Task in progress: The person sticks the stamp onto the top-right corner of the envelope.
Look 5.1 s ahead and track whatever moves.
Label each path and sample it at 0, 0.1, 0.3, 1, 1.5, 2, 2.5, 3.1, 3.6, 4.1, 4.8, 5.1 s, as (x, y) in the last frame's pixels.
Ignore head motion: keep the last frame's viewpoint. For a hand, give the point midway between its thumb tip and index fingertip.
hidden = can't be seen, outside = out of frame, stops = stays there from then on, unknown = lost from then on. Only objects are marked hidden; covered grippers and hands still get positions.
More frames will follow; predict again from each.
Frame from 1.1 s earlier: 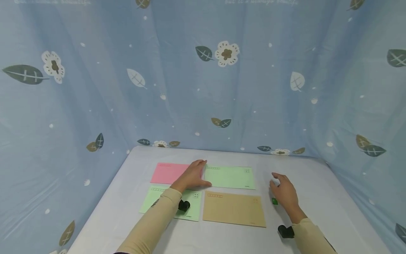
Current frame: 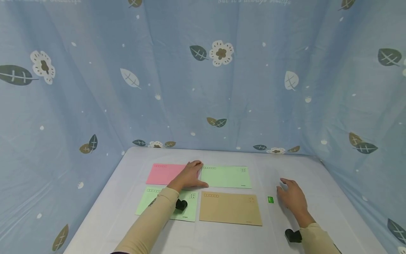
green postage stamp: hidden hidden (279, 188) (280, 188) (280, 187) (279, 187) (278, 185) (273, 183) (270, 182) (266, 180) (260, 178) (257, 176)
right hand: (281, 187) (281, 188) (282, 189) (279, 192) (280, 192) (279, 189) (279, 187) (275, 184) (272, 182) (268, 181) (260, 177) (257, 176)

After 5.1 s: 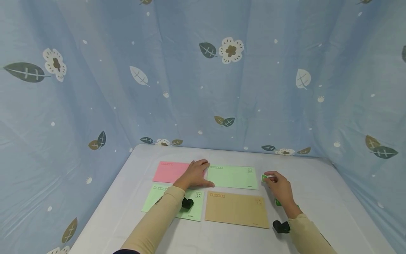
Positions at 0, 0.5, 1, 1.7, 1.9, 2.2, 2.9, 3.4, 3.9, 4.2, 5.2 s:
green postage stamp: (265, 178) (259, 175) (255, 174) (251, 172) (250, 172) (249, 171) stops
right hand: (265, 178) (260, 175) (255, 174) (252, 172) (250, 172) (249, 171) stops

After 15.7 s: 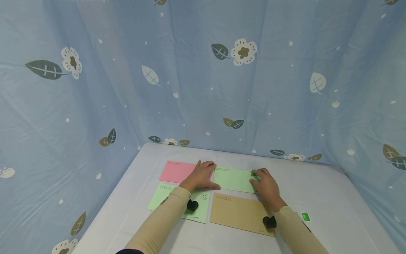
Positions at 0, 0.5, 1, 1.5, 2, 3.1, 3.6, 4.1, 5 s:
right hand: (251, 178) (252, 176) (254, 177) (256, 178) (263, 181) (273, 191) (278, 198) (284, 203) (289, 212)

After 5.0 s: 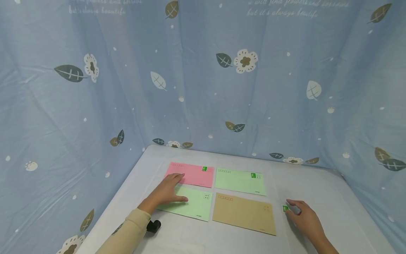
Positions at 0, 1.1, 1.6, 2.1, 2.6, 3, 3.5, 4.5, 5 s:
left hand: (184, 189) (171, 193) (168, 194) (167, 196) stops

